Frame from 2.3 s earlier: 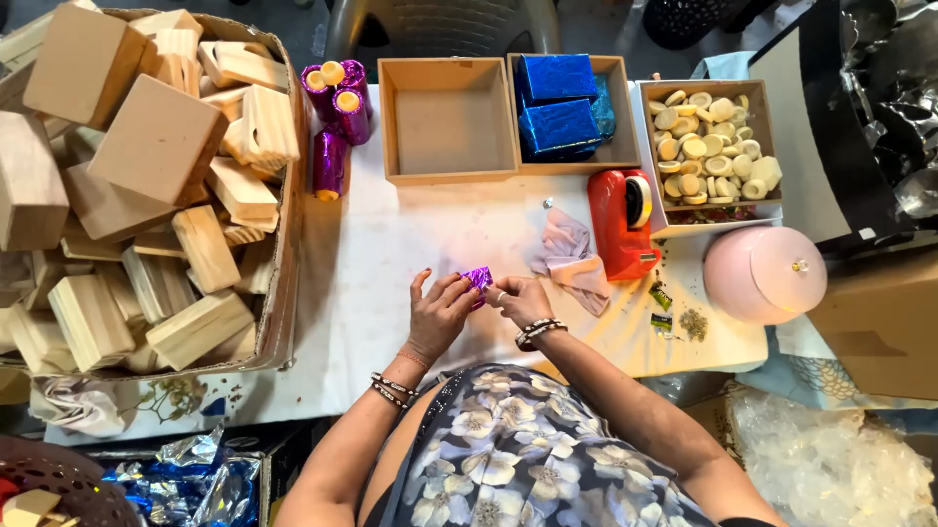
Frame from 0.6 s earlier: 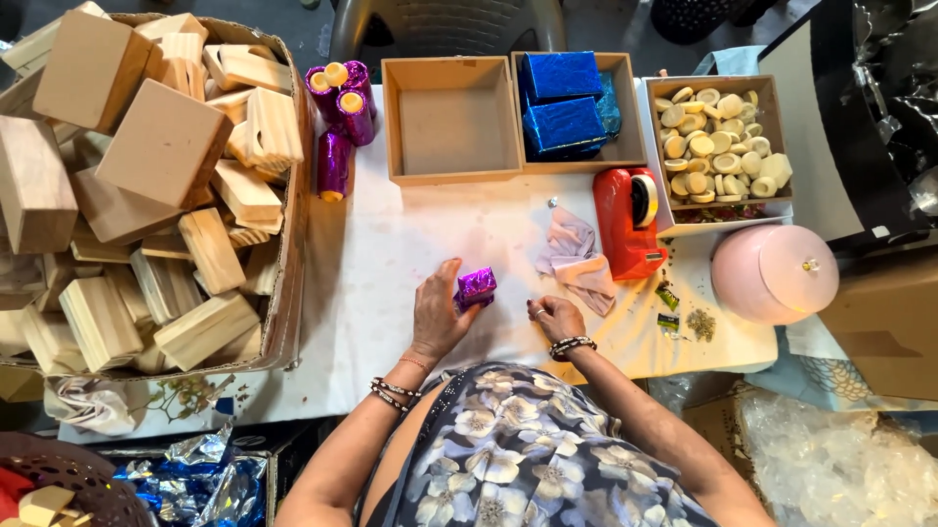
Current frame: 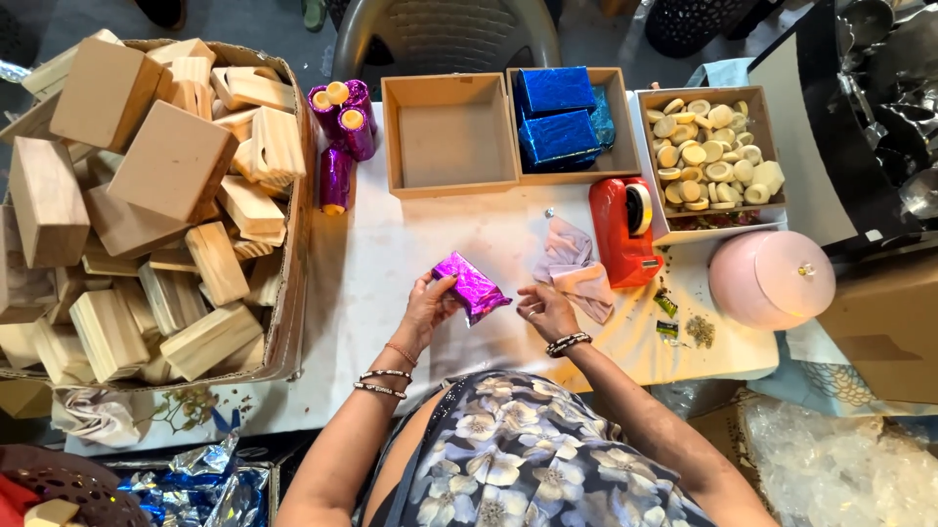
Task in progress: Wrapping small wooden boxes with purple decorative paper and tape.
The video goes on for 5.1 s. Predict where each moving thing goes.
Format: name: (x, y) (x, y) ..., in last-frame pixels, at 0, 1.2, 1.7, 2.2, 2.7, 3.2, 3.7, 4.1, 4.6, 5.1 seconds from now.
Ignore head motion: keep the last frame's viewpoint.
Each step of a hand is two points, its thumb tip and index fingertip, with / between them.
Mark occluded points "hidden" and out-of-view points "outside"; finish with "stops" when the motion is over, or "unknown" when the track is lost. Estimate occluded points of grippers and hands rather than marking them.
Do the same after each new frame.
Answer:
small wooden box wrapped in purple foil: (469, 287) (501, 299) (504, 295) (520, 293) (545, 289) (534, 292) (530, 285) (504, 280) (493, 277) (488, 275)
left hand: (451, 276)/(443, 272) (499, 316)/(492, 306) (498, 312)/(497, 305) (520, 309)/(518, 301) (556, 310)/(554, 301) (534, 290)/(510, 298) (533, 293)/(518, 284) (514, 300)/(509, 294) (494, 279)/(493, 268) (465, 266)/(471, 257)
right hand: (520, 310)/(521, 295) (498, 314)/(499, 281) (497, 312)/(503, 278) (513, 305)/(511, 276) (537, 306)/(537, 274) (537, 307)/(537, 275) (527, 297)/(529, 266) (508, 295)/(506, 263) (487, 292)/(494, 268) (484, 293)/(497, 264)

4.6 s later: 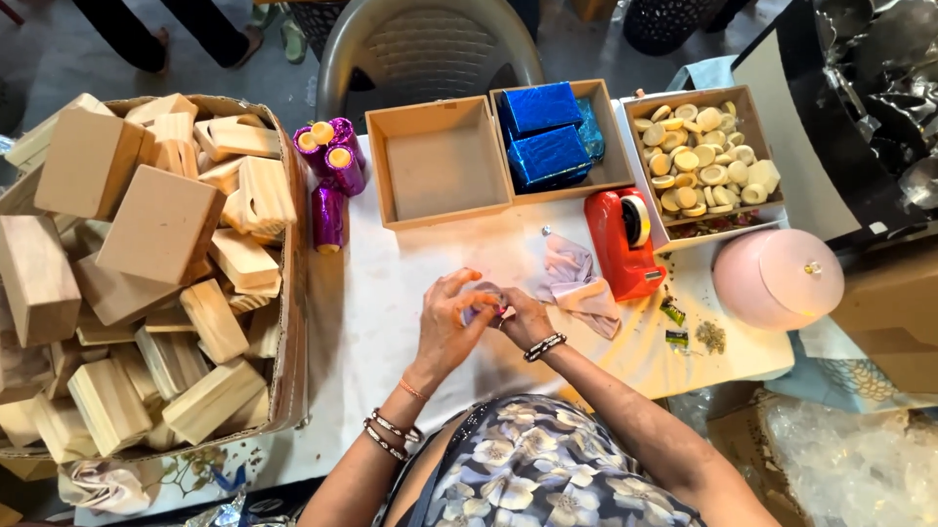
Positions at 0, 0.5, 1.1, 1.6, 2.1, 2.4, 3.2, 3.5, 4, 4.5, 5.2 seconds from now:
left hand: (489, 311)/(488, 301) (461, 298)/(467, 288) (486, 311)/(486, 301) (470, 314)/(475, 296) (475, 313)/(476, 305) (473, 314)/(473, 277) (469, 306)/(469, 291) (472, 311)/(480, 293) (480, 311)/(480, 298) (483, 317)/(473, 286) (475, 298)/(469, 283)
right hand: (487, 319)/(492, 294) (484, 320)/(494, 290) (501, 318)/(508, 275) (496, 324)/(498, 303) (489, 321)/(496, 310) (525, 301)/(524, 284) (509, 314)/(504, 293) (504, 314)/(499, 292) (494, 312)/(494, 295) (493, 318)/(498, 293) (499, 296)/(502, 289)

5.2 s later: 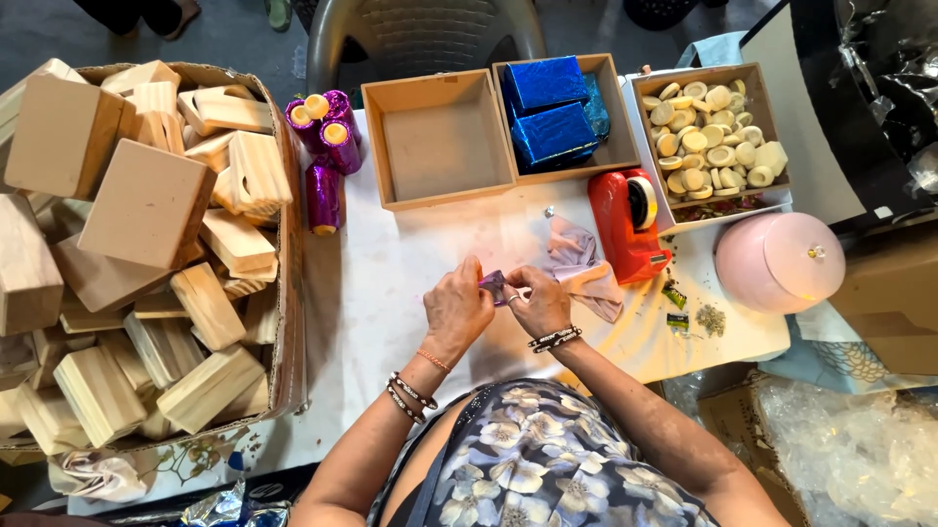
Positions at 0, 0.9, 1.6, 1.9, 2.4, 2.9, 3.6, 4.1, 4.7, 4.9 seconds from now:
left hand: (481, 289)/(476, 274) (509, 301)/(498, 288) (504, 306)/(502, 298) (503, 302)/(500, 295) (502, 302)/(500, 298) (479, 308)/(474, 271) (474, 294)/(462, 284) (461, 279)/(463, 260) (479, 303)/(479, 288) (481, 301)/(480, 288)
right hand: (506, 287)/(508, 280) (513, 301)/(507, 271) (505, 307)/(500, 273) (504, 306)/(501, 273) (498, 307)/(500, 274) (496, 306)/(500, 275) (506, 301)/(506, 283) stops

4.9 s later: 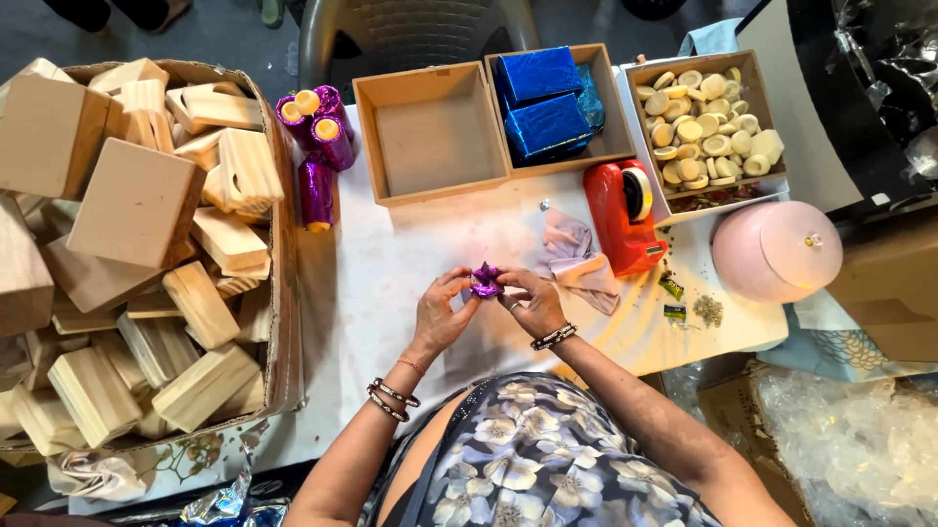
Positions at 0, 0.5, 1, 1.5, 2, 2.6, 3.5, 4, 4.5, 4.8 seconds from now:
small wooden box wrapped in purple foil: (485, 283) (480, 288) (488, 283) (482, 274) (487, 278) (483, 293) (511, 276) (513, 284) stops
left hand: (477, 296)/(475, 282) (459, 299)/(483, 271) (448, 291)/(456, 256) (484, 292)/(481, 276) (482, 287)/(477, 272) (478, 307)/(488, 279) (388, 489)/(380, 477) (374, 467)/(379, 473) (446, 493)/(442, 478) (530, 364)/(526, 337)
right hand: (501, 297)/(498, 279) (496, 297)/(497, 276) (503, 291)/(498, 264) (509, 269)/(503, 249) (501, 280)/(494, 268) (501, 289)/(497, 257) (516, 281)/(520, 254) (518, 286)/(521, 261) stops

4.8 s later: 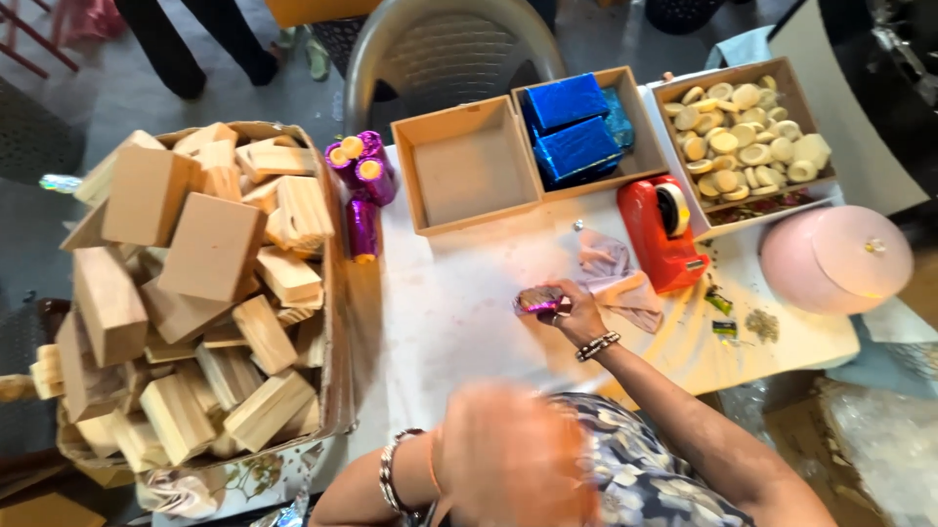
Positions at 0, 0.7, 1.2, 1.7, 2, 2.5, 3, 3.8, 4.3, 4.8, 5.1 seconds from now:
small wooden box wrapped in purple foil: (541, 303) (554, 299) (538, 299) (548, 301) (531, 295) stops
left hand: (547, 371)/(541, 345) (550, 313)/(548, 305) (518, 288)/(504, 292) (528, 278)/(521, 275) (501, 309)/(492, 292) (524, 310)/(521, 297) (523, 306)/(521, 296) (528, 303)/(524, 281) stops

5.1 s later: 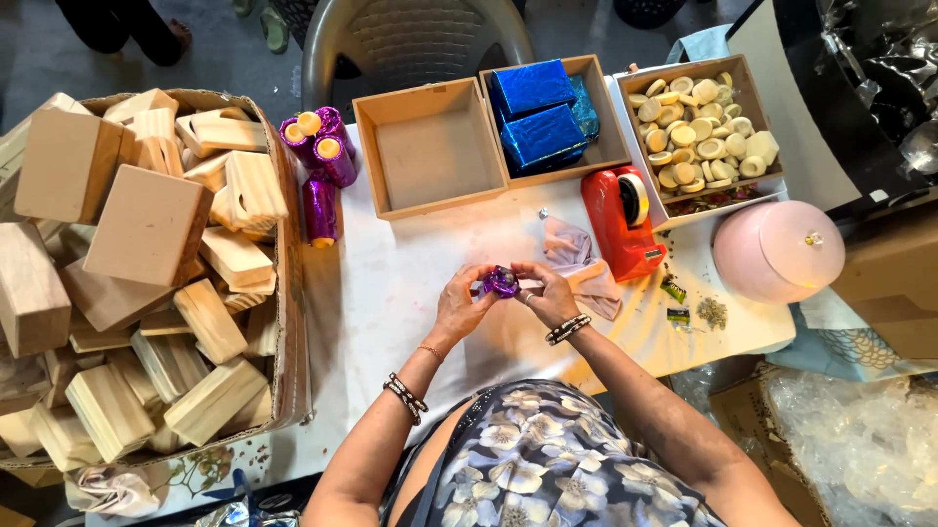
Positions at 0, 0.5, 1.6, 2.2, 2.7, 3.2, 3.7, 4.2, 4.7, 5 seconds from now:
right hand: (516, 293)/(514, 265) (516, 298)/(511, 280) (508, 289)/(512, 281) (508, 295)/(513, 286) (514, 294)/(516, 290) (511, 287)/(512, 266) stops

